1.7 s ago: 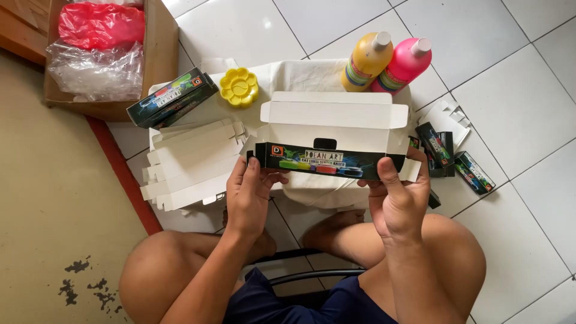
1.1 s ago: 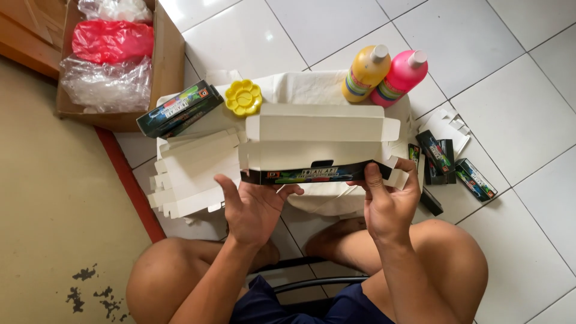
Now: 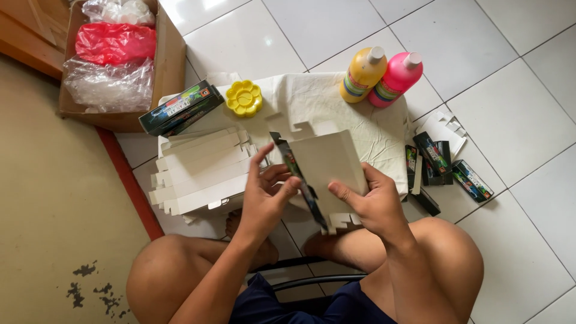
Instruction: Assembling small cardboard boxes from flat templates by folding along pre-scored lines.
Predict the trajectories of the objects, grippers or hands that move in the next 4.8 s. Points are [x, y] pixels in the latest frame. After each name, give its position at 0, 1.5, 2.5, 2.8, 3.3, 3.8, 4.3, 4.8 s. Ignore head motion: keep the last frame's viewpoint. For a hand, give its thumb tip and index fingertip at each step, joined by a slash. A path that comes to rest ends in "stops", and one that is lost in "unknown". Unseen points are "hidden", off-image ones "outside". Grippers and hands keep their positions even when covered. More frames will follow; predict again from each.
black printed cardboard box template: [322, 171] [332, 129] [323, 142] [322, 143] [316, 138] stops
left hand: [299, 179]/[270, 142] [296, 171]/[267, 139] [305, 166]/[304, 165] [310, 167]/[312, 165] [307, 182]/[307, 165] [311, 182]/[312, 164] [318, 182]/[315, 166] [315, 194]/[314, 168]
right hand: [328, 183]/[337, 175] [342, 156]/[330, 138] [317, 170]/[318, 165] [322, 172]/[319, 166] [322, 182]/[313, 164] [325, 191]/[316, 166] [330, 180]/[320, 166] [323, 186]/[316, 168]

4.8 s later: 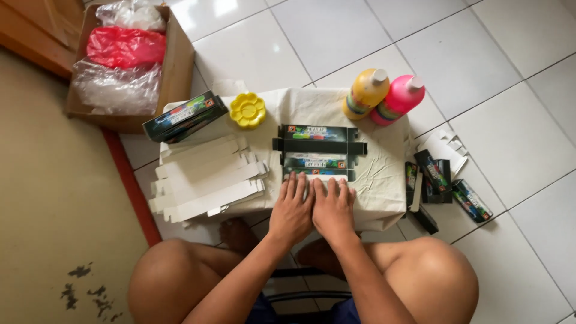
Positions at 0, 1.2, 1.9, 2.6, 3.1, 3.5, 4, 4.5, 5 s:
black printed cardboard box template: [318, 153] [320, 153] [318, 153] [318, 162] [321, 167] [321, 162] [320, 157] stops
left hand: [312, 209]/[313, 182] [315, 210]/[312, 179] [312, 209]/[315, 180] [313, 204]/[315, 178] [303, 186]/[304, 182] [304, 178]/[302, 164] [316, 196]/[315, 180] [315, 191]/[316, 179] [316, 191]/[317, 179]
right hand: [320, 201]/[315, 182] [324, 212]/[320, 182] [321, 200]/[319, 181] [336, 192]/[333, 182] [339, 185]/[339, 180] [336, 179]/[336, 171] [320, 183]/[321, 174] [322, 194]/[323, 182] [324, 187]/[327, 184]

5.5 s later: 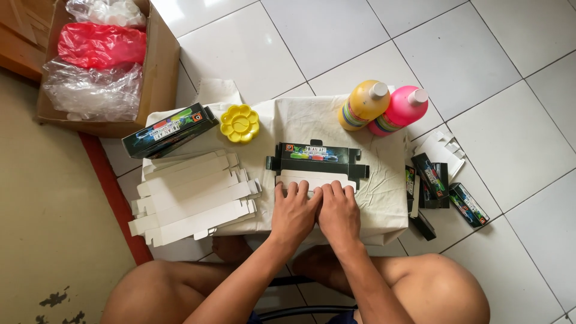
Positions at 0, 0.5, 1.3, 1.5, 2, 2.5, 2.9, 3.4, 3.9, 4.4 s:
black printed cardboard box template: [317, 167] [317, 166] [315, 180] [317, 182] [318, 177] [320, 177] [319, 178] [318, 177] [320, 188] [316, 200]
left hand: [312, 200]/[314, 193] [313, 197]/[315, 194] [293, 213]/[299, 178] [296, 203]/[299, 180] [295, 195]/[307, 163] [319, 216]/[317, 190] [313, 214]/[316, 192] [314, 216]/[315, 193] [314, 229]/[314, 201] [320, 263]/[318, 222]
right hand: [319, 195]/[325, 197] [315, 188]/[323, 195] [335, 206]/[331, 203] [346, 211]/[335, 201] [344, 188]/[334, 181] [317, 207]/[320, 191] [321, 213]/[319, 192] [317, 211]/[320, 192] [319, 216]/[324, 196] [328, 212]/[329, 181]

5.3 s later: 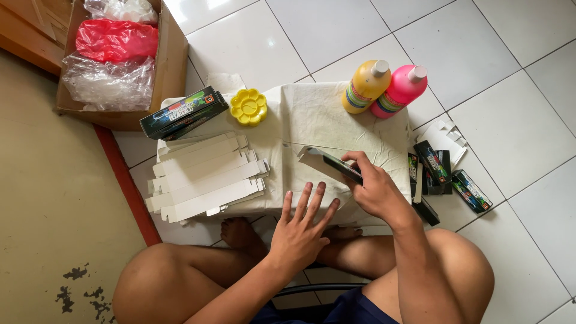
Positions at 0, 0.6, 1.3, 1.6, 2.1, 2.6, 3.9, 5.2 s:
black printed cardboard box template: [331, 168] [320, 191] [322, 177] [323, 193] [310, 188] [331, 190] [320, 188] [319, 190]
left hand: [328, 241]/[339, 200] [321, 247]/[332, 205] [331, 221]/[328, 194] [325, 214]/[318, 202] [351, 216]/[322, 176] [313, 185]/[311, 170] [321, 201]/[316, 175] [323, 204]/[318, 176]
right hand: [352, 181]/[343, 162] [319, 199]/[313, 182] [329, 181]/[330, 148] [333, 174]/[337, 146] [322, 176]/[328, 150] [339, 162]/[353, 143] [326, 179]/[319, 157] [330, 178]/[322, 155]

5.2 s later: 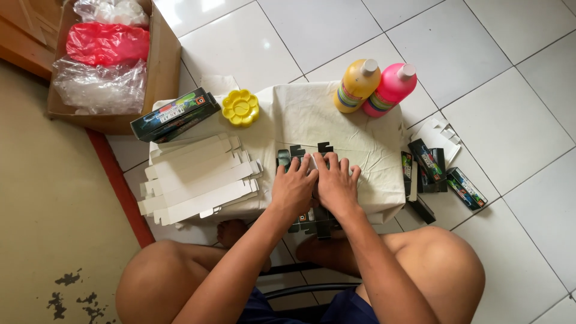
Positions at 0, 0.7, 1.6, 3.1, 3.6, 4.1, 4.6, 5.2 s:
right hand: [323, 178]/[315, 155] [318, 171]/[314, 156] [319, 173]/[312, 158] [324, 176]/[314, 155] [322, 173]/[314, 155] [322, 175]/[314, 154] [322, 172]/[315, 155] [324, 165]/[327, 133]

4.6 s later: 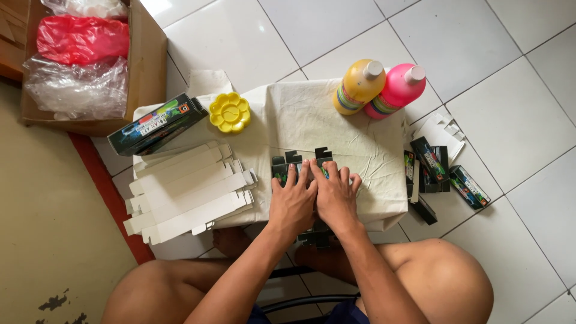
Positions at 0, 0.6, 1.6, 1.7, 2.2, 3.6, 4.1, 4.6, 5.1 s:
black printed cardboard box template: [312, 197] [313, 204] [316, 202] [315, 201] [315, 200] [317, 211] [317, 212] [314, 216] [308, 217]
left hand: [314, 215]/[314, 185] [321, 225]/[313, 195] [320, 217]/[318, 175] [317, 210]/[316, 178] [309, 202]/[317, 178] [320, 234]/[320, 191] [325, 235]/[320, 203] [327, 247]/[322, 210] [296, 212]/[294, 194]
right hand: [320, 183]/[312, 164] [322, 175]/[325, 141] [325, 187]/[323, 169] [325, 191]/[319, 169] [324, 187]/[321, 167] [323, 190]/[318, 167] [309, 181]/[313, 158] [306, 194]/[308, 175] [312, 217]/[301, 184]

